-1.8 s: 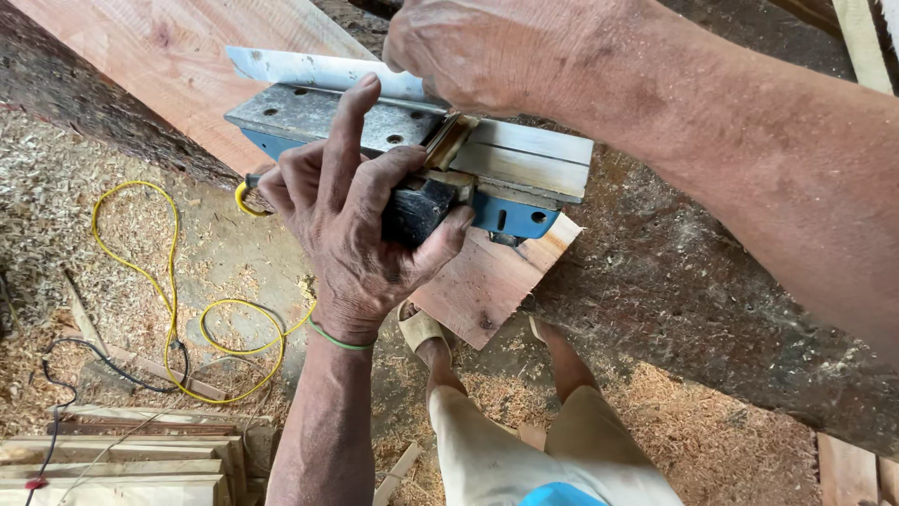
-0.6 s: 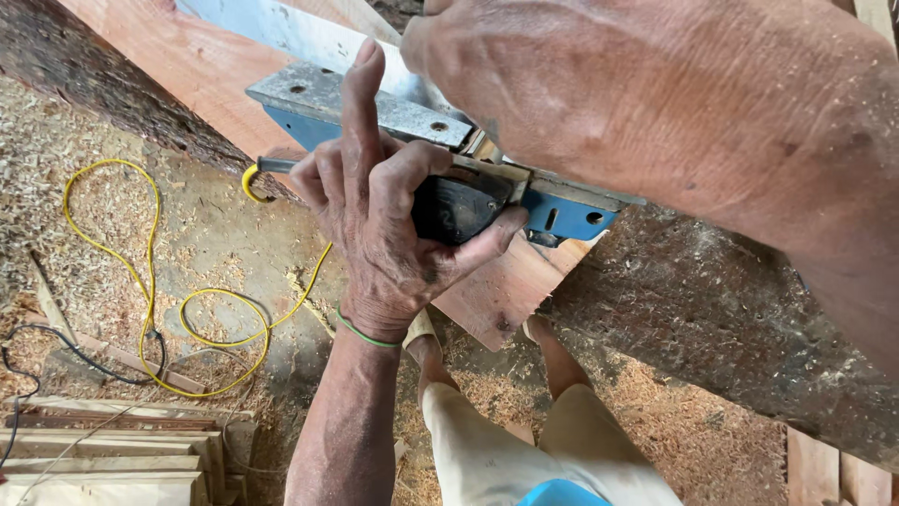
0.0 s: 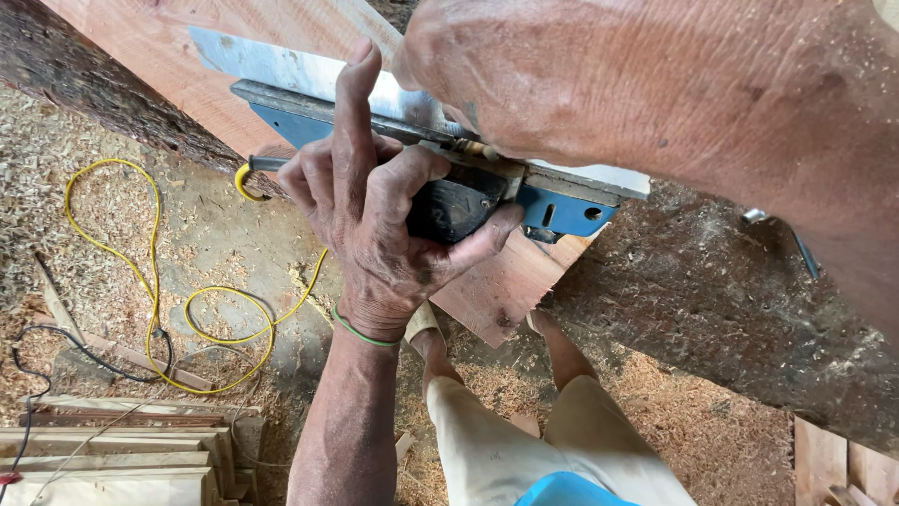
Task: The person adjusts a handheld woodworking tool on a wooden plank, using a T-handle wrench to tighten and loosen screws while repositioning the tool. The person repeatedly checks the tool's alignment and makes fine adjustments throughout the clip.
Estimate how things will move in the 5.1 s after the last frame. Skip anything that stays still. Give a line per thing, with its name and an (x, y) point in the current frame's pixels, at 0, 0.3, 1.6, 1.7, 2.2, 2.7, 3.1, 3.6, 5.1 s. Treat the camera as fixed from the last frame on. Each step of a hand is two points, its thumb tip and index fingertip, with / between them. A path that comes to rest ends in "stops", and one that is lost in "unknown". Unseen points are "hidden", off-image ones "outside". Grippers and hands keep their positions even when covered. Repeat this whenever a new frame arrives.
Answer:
blue electric hand planer: (442, 169) (436, 171) (442, 168) (443, 169) (442, 170) (468, 148) (472, 149) (460, 150) (439, 177)
steel try square: (386, 96) (384, 96) (397, 94) (397, 94) (343, 79) (394, 31) (383, 56) (378, 59) (397, 113)
left hand: (526, 200)/(431, 161) (523, 200)/(426, 160) (532, 206)/(444, 155) (534, 208)/(442, 157) (530, 206)/(447, 156) (526, 210)/(451, 166) (533, 211)/(452, 168) (531, 208)/(445, 168) (525, 211)/(437, 171)
right hand: (567, 106)/(542, 78) (566, 106)/(542, 78) (569, 103)/(547, 77) (571, 102)/(549, 77) (565, 81)/(543, 57) (536, 45)/(519, 25) (494, 72)/(493, 33) (493, 19)/outside (533, 104)/(533, 82)

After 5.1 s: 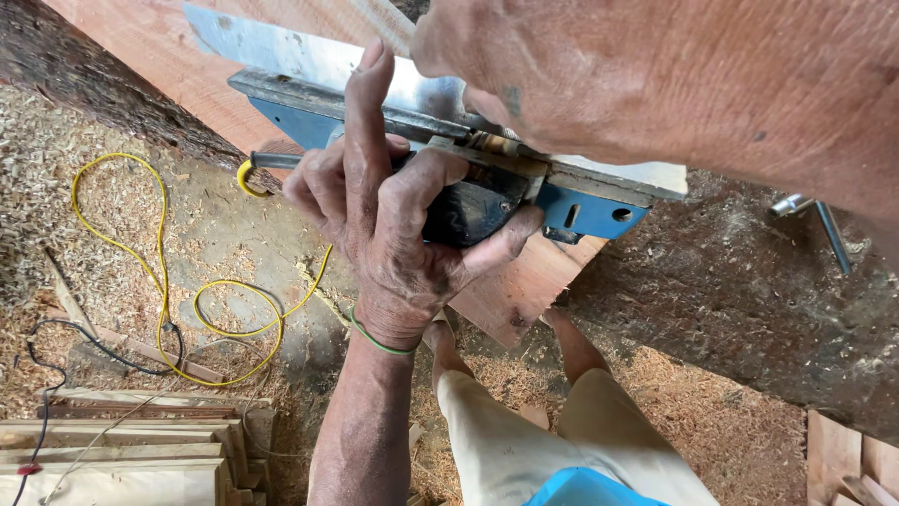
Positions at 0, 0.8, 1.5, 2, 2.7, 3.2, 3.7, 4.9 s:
blue electric hand planer: (452, 166) (449, 150) (436, 87) (435, 113) (424, 94) (415, 92) (424, 94) (411, 104)
steel try square: (400, 87) (445, 32) outside stops
left hand: (545, 203)/(451, 161) (539, 210)/(449, 168) (506, 187)/(406, 133) (548, 217)/(474, 164) (535, 204)/(496, 142) (529, 195)/(490, 135) (538, 209)/(497, 143) (542, 188)/(500, 140)

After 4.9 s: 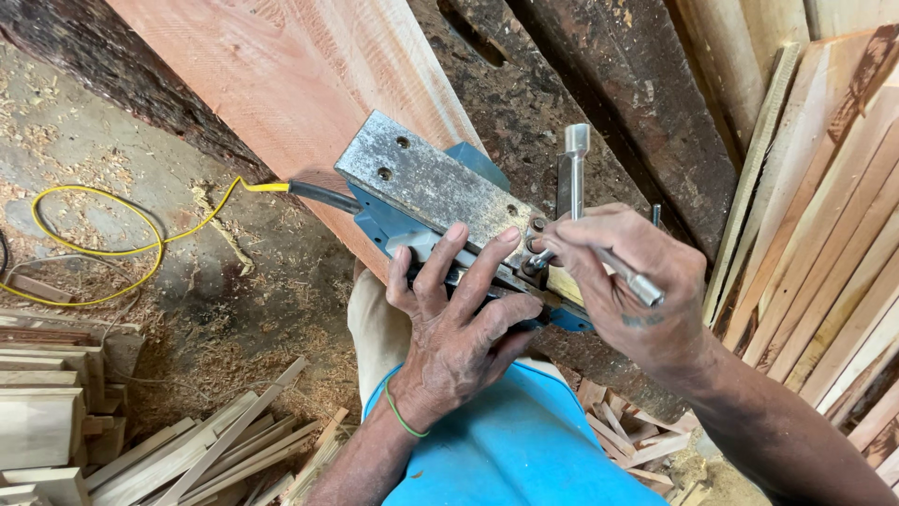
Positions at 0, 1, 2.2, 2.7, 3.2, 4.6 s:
blue electric hand planer: (466, 225) (466, 223) (510, 328) (543, 349) (548, 344) (554, 309)
steel try square: (563, 186) (563, 186) (563, 186) (594, 306) (779, 416) (774, 202)
Y-shaped socket wrench: (577, 236) (573, 236) (667, 264) (636, 245) stops
left hand: (536, 335)/(532, 313) (530, 335)/(528, 308) (529, 371)/(510, 354) (557, 366)/(534, 367) (567, 357)/(533, 358) (569, 348)/(546, 336)
right hand: (552, 250)/(560, 232) (576, 228)/(553, 230) (683, 261)/(683, 253) (555, 352)/(590, 319) (708, 441)/(739, 416) (828, 372)/(885, 329)

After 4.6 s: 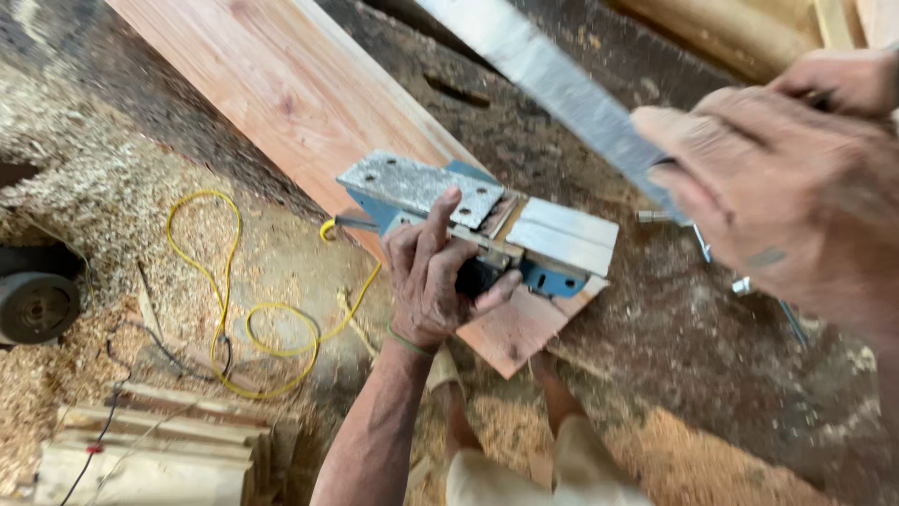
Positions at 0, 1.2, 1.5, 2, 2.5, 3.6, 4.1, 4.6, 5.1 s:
blue electric hand planer: (478, 228) (469, 224) (466, 205) (466, 207) (467, 202) (467, 198) (463, 200) (464, 214) (457, 210)
steel try square: (579, 101) (573, 289) stops
left hand: (519, 267)/(468, 241) (485, 316)/(468, 265) (491, 294)/(479, 252) (501, 284)/(486, 241) (502, 285)/(487, 243) (487, 295)/(508, 205) (488, 297)/(510, 210) (490, 293)/(511, 214) (492, 293)/(490, 227)
right hand: (660, 184)/(656, 131) (540, 359)/(545, 315) (530, 236)/(524, 158) (521, 245)/(505, 170) (520, 245)/(501, 162) (519, 239)/(507, 158) (524, 225)/(512, 161) (515, 214)/(514, 201) (507, 222)/(509, 218)

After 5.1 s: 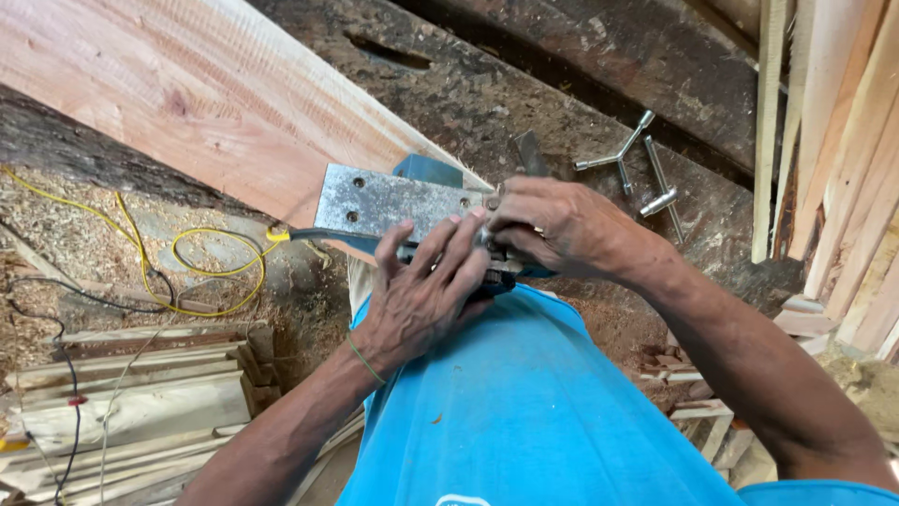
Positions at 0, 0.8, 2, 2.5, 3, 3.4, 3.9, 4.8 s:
blue electric hand planer: (442, 219) (422, 221) (482, 312) (432, 281) (415, 250) (420, 244) (423, 246) (443, 283)
Y-shaped socket wrench: (620, 156) (620, 156) (631, 205) (561, 214) (469, 259) (482, 260) (473, 259) (630, 207)
left hand: (489, 300)/(482, 246) (470, 288)/(465, 278) (512, 340)/(476, 323) (483, 316)/(448, 298) (485, 304)/(447, 280) (487, 296)/(450, 278) (489, 295)/(452, 277) (495, 313)/(446, 298)
right hand: (498, 230)/(498, 223) (480, 253)/(479, 236) (628, 207)/(632, 195) (568, 226)/(560, 211) (480, 252)/(473, 250) (499, 247)/(479, 251) (505, 245)/(464, 244) (627, 183)/(631, 192)

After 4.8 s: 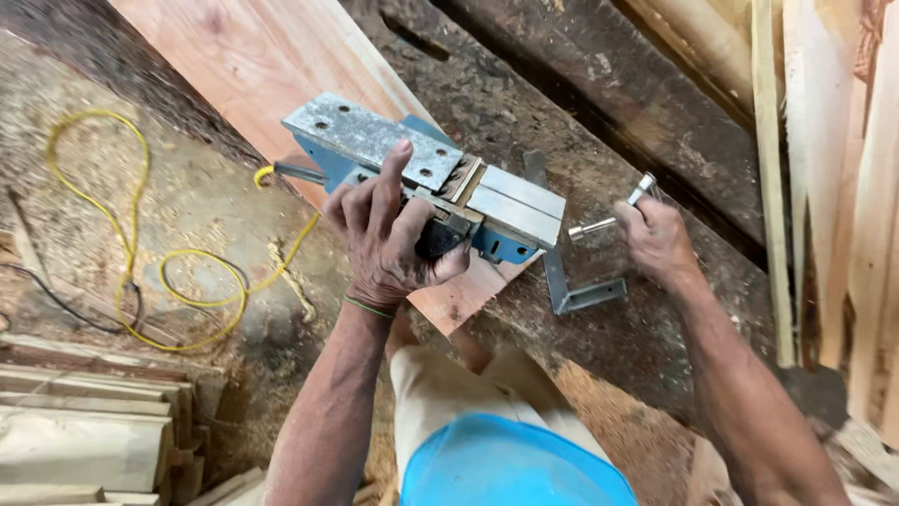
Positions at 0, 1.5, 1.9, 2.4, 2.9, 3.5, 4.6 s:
blue electric hand planer: (424, 180) (478, 185) (472, 171) (465, 174) (460, 172) (441, 191) (440, 197)
steel try square: (556, 278) (487, 70) (414, 80) (402, 90) (390, 80) (406, 133) hidden
left hand: (474, 236)/(424, 206) (496, 215)/(459, 175) (494, 209)/(455, 175) (493, 206)/(464, 170) (490, 204)/(456, 163) (487, 210)/(435, 174) (484, 221)/(434, 184)
right hand: (619, 206)/(624, 221) (545, 89)/(545, 66) (481, 82)/(496, 83) (497, 100)/(506, 98) (507, 100)/(511, 95) (534, 104)/(528, 99) unknown

